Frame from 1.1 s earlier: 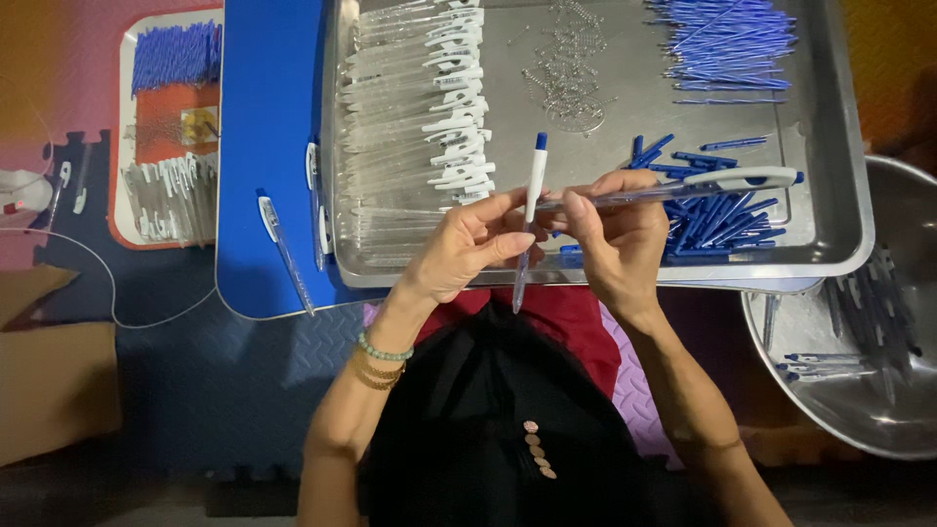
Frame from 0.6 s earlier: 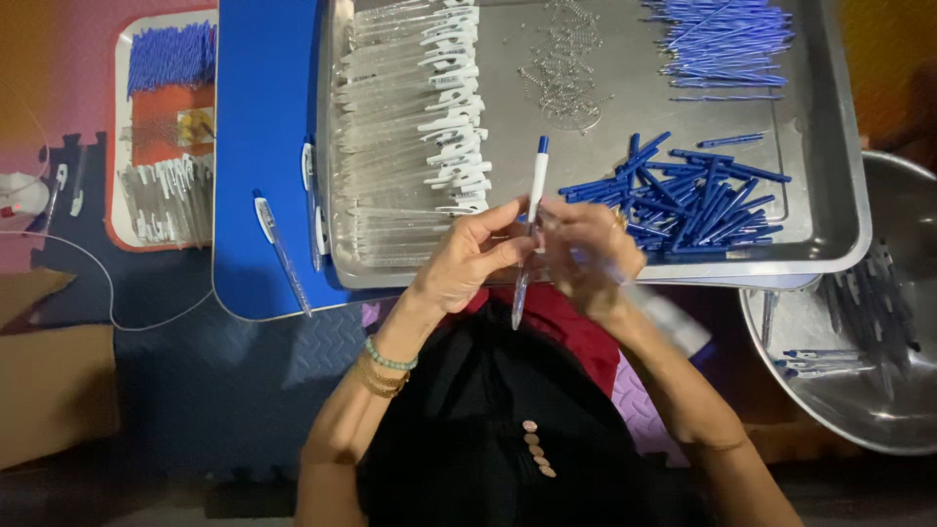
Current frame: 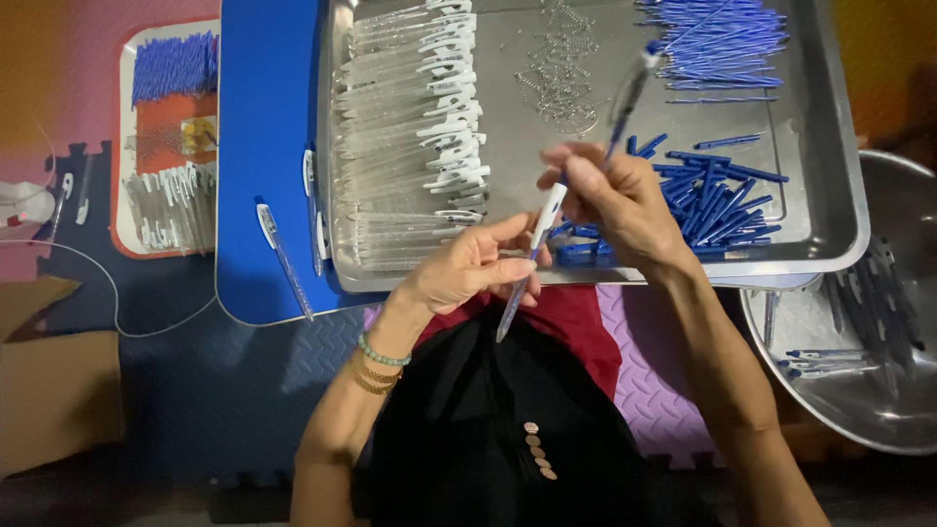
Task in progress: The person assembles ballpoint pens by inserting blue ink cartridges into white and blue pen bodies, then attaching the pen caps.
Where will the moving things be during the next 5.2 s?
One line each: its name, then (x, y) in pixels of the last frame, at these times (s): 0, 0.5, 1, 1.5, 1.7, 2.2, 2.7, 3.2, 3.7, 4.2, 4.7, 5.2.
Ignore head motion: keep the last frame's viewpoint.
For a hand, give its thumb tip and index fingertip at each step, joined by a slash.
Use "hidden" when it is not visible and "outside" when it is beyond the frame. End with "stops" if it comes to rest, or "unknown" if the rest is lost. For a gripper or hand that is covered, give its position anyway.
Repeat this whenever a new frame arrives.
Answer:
clear pen with white clip and blue button: (619, 124) (669, 93) (602, 184) (585, 184) (603, 183) (697, 163) (764, 77) (767, 90) (763, 140) (742, 160) (755, 156) (783, 151)
clear pen barrel with white clip: (530, 262) (522, 305) (493, 271) (499, 178) (485, 159) (459, 171) (480, 159) (464, 116) hidden hidden hidden hidden
clear pen with white clip and blue button: (283, 258) (283, 258) (283, 258) (283, 258) (283, 258) (283, 258) (283, 258) (283, 258) (283, 258) (283, 258) (283, 258) (265, 274)
dark blue pen plunger: (565, 176) (602, 168) hidden hidden hidden hidden hidden hidden hidden hidden hidden hidden
thin blue ink cartridge: hidden hidden hidden hidden (549, 189) (623, 180) (718, 103) hidden hidden hidden hidden hidden
left hand: (532, 269)/(549, 218) (529, 315)/(555, 233) (504, 279)/(525, 228) (534, 202)/(524, 196) (498, 177)/(501, 185) (462, 182)/(476, 158) (497, 157)/(507, 167) (481, 103)/(484, 121) (402, 82)/(407, 67) (401, 132)/(401, 109) (343, 107)/(332, 71) (266, 243)/(261, 236)
right hand: (569, 162)/(546, 158) (638, 109)/(621, 130) (582, 206)/(593, 194) (574, 176)/(549, 190) (580, 186)/(568, 191) (661, 174)/(654, 175) (724, 85)/(721, 107) (734, 95)/(735, 93) (739, 148)/(735, 131) (715, 163)/(711, 155) (726, 165)/(717, 160) (759, 153)/(729, 165)

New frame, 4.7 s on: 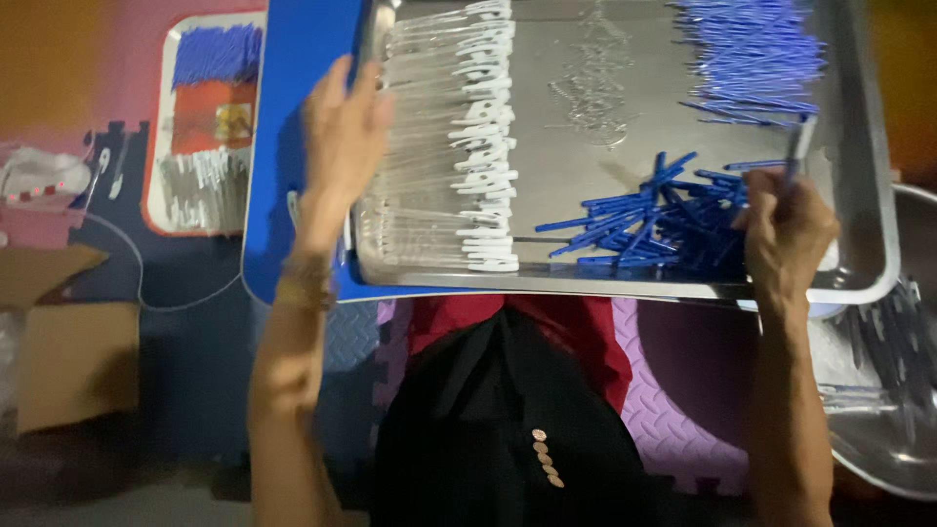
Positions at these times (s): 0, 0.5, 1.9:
clear pen with white clip and blue button: (791, 176) (821, 172) (664, 227)
clear pen with white clip and blue button: (300, 246) (296, 253) (526, 246)
left hand: (383, 99)/(376, 63) (297, 225)/(292, 217) (532, 248)/(551, 215)
right hand: (760, 183)/(750, 177) (796, 172)/(763, 183) (564, 226)/(594, 216)

